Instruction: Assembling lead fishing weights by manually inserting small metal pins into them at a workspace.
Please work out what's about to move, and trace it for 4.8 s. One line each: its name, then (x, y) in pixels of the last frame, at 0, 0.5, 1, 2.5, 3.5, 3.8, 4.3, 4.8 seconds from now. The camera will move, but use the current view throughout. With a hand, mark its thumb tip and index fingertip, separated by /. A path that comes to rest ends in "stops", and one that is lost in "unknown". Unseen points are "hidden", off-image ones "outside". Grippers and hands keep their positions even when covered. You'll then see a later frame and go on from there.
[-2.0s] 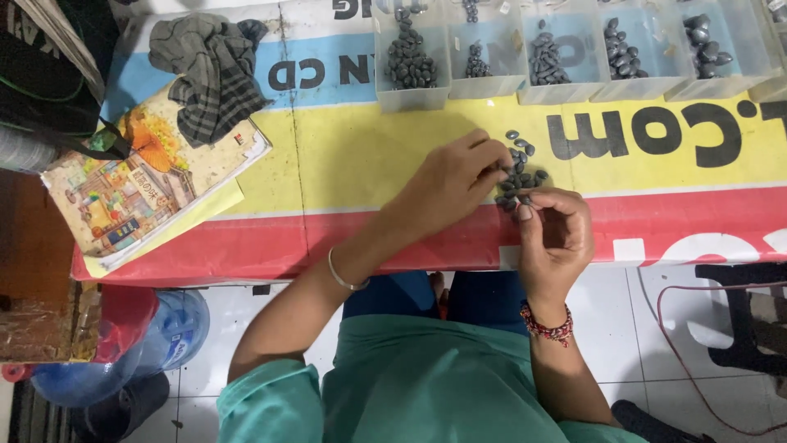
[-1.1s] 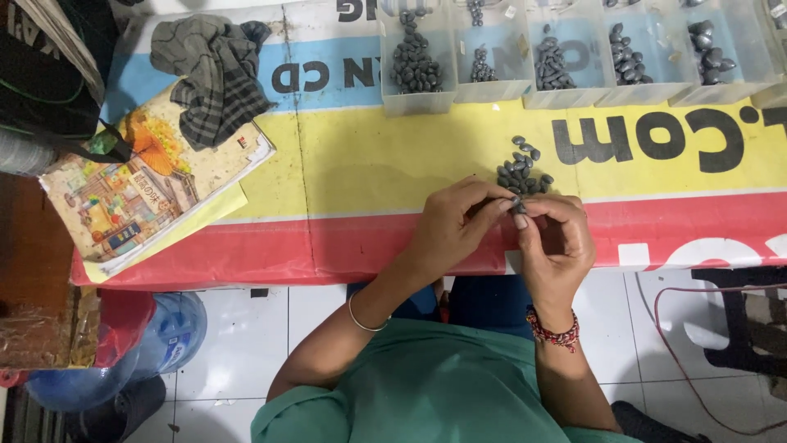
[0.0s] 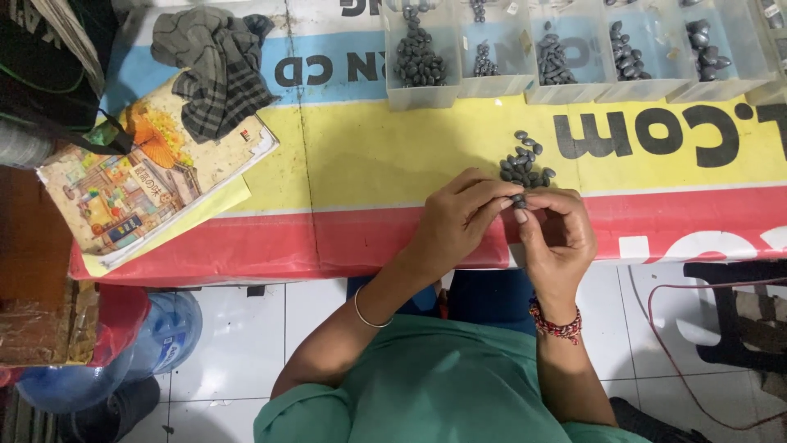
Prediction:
dark grey oval lead weight: (520, 204) (521, 207) (526, 207) (546, 194) (532, 198) (546, 199) (541, 199) (538, 196)
left hand: (505, 200)/(519, 188) (509, 199)/(525, 188) (506, 198)/(513, 184) (516, 166)/(519, 155) (459, 115)/(468, 108) (512, 119)/(520, 117) (524, 135)/(519, 146) (513, 171)/(524, 161)
right hand: (516, 207)/(528, 197) (520, 209)/(529, 202) (526, 208)/(536, 200) (546, 197)/(558, 193) (535, 200)/(543, 199) (547, 201)/(557, 201) (542, 200)/(553, 199) (540, 197)/(550, 195)

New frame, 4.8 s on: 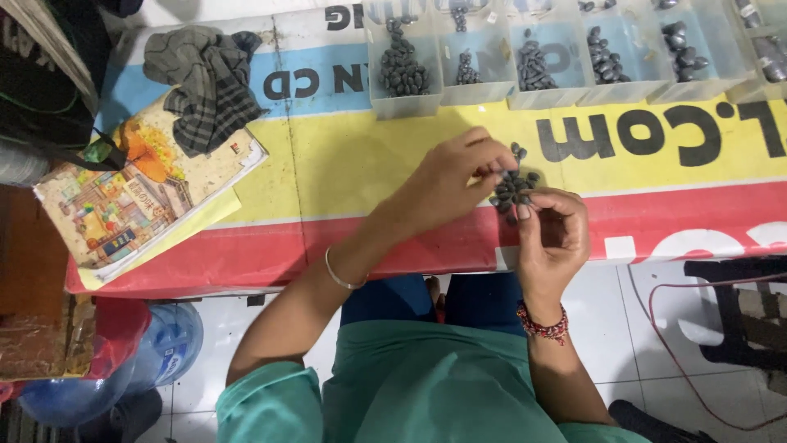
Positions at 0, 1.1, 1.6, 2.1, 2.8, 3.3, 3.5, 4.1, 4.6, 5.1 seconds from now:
dark grey oval lead weight: hidden hidden hidden hidden hidden hidden hidden (478, 182) (498, 188) (505, 194)
left hand: (498, 175)/(508, 165) (422, 96)/(429, 76) (506, 140)/(507, 145) (490, 170)/(491, 164) (497, 187)/(498, 174) (507, 195)/(517, 186) (505, 198)/(514, 188) (479, 135)/(478, 132) (498, 191)/(497, 182) (501, 197)/(505, 187)
right hand: (525, 200)/(534, 198) (518, 205)/(523, 204) (521, 203)/(531, 201) (525, 200)/(533, 197) (522, 199)/(531, 198) (518, 199)/(527, 195) (516, 199)/(525, 196) (522, 201)/(531, 197) (517, 201)/(526, 198) (506, 203)/(517, 197)

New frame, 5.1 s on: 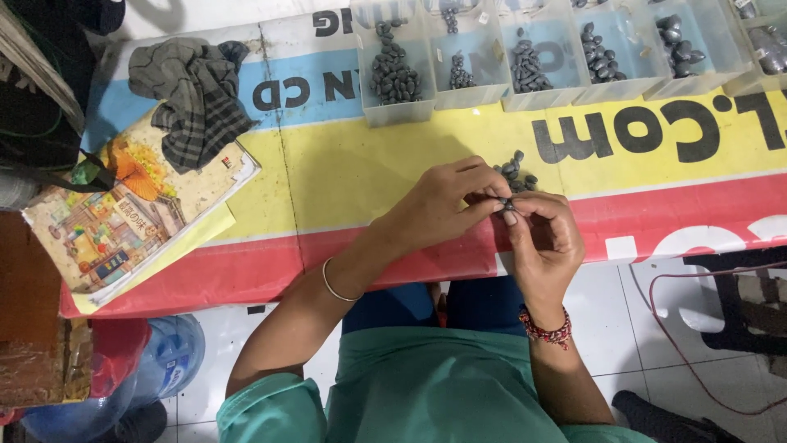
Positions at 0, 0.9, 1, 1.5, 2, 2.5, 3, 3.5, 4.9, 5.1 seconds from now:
dark grey oval lead weight: (508, 207) (520, 203) (517, 205) (514, 208) (529, 204) (528, 203) (521, 203) (512, 204) (535, 200) (527, 200)
dark grey oval lead weight: hidden hidden (505, 191) (509, 207) hidden hidden hidden hidden hidden hidden
dark grey oval lead weight: hidden hidden hidden hidden hidden hidden hidden hidden (511, 174) (519, 195)
left hand: (500, 202)/(504, 193) (489, 178)/(487, 176) (497, 194)/(498, 186) (504, 212)/(509, 204) (441, 99)/(452, 93) (492, 176)/(492, 169) (505, 205)/(508, 194) (497, 208)/(503, 198) (508, 180)/(511, 169) (514, 200)/(516, 190)
right hand: (505, 209)/(516, 203) (521, 207)/(529, 203) (520, 206)/(527, 202) (513, 210)/(521, 204) (535, 207)/(540, 203) (531, 204)/(539, 202) (524, 205)/(532, 202) (515, 206)/(520, 201) (537, 202)/(546, 202) (528, 201)/(538, 200)

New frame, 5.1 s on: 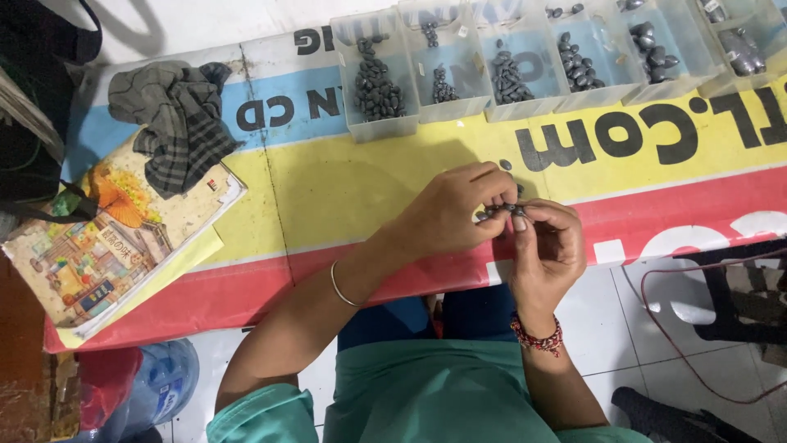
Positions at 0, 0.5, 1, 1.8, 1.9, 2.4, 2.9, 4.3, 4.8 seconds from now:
left hand: (504, 212)/(506, 202) (500, 214)/(505, 203) (462, 130)/(471, 118) (506, 201)/(512, 192) (513, 209)/(520, 200) (511, 215)/(517, 204) (508, 218)/(517, 208) (481, 201)/(490, 190) (487, 202)/(498, 195)

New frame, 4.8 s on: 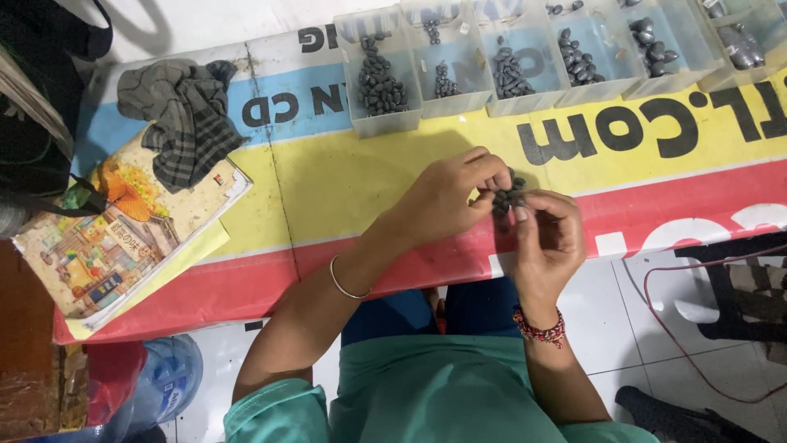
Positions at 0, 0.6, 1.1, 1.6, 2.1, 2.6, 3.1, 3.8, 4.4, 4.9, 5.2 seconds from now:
dark grey oval lead weight: (518, 202) (509, 206) (506, 209) (518, 206) (524, 206) (509, 206) (517, 208) (534, 205) (516, 202) (515, 208) (544, 205)
left hand: (489, 193)/(500, 185) (463, 212)/(466, 207) (489, 212)/(494, 201) (410, 106)/(406, 80) (482, 217)/(485, 201) (497, 208)/(502, 196) (440, 123)/(445, 115) (491, 198)/(509, 189) (504, 202)/(513, 192) (468, 145)/(466, 145) (439, 124)/(445, 113)
right hand: (521, 202)/(528, 199) (511, 207)/(518, 203) (504, 210)/(515, 205) (521, 207)/(530, 206) (526, 207)/(537, 206) (510, 210)/(519, 204) (520, 209)/(527, 207) (535, 206)/(547, 206) (515, 204)/(526, 199) (517, 208)/(525, 203) (545, 205)/(556, 206)

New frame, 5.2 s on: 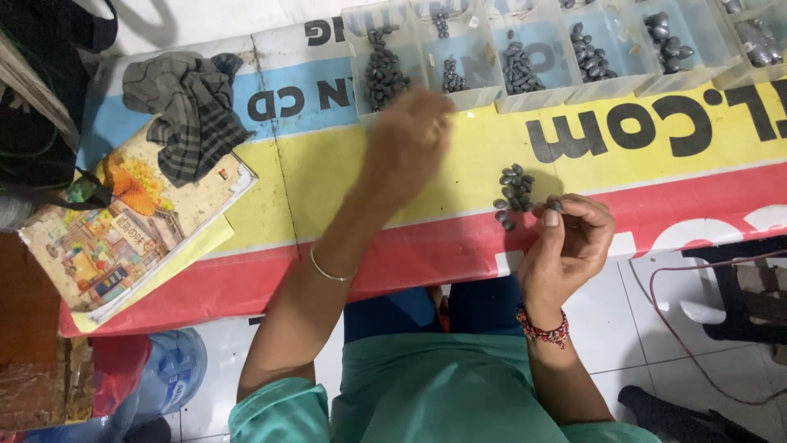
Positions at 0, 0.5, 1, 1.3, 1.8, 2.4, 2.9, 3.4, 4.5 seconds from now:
dark grey oval lead weight: (553, 206) (548, 205) (522, 204) (518, 205) (524, 206) (550, 204) (536, 201) (528, 203) (553, 198)
left hand: (446, 121)/(453, 110) (499, 209)/(499, 196) (506, 206)/(510, 194) (508, 203)/(514, 190) (487, 159)/(488, 154) (500, 181)/(507, 178) (517, 190)/(530, 181) (519, 203)/(530, 191) (506, 166)/(501, 176)
right hand: (554, 205)/(565, 207) (548, 205)/(559, 206) (521, 206)/(529, 201) (517, 207)/(526, 201) (524, 207)/(533, 203) (552, 205)/(564, 207) (539, 203)/(546, 199) (527, 204)/(539, 200) (555, 201)/(564, 198)

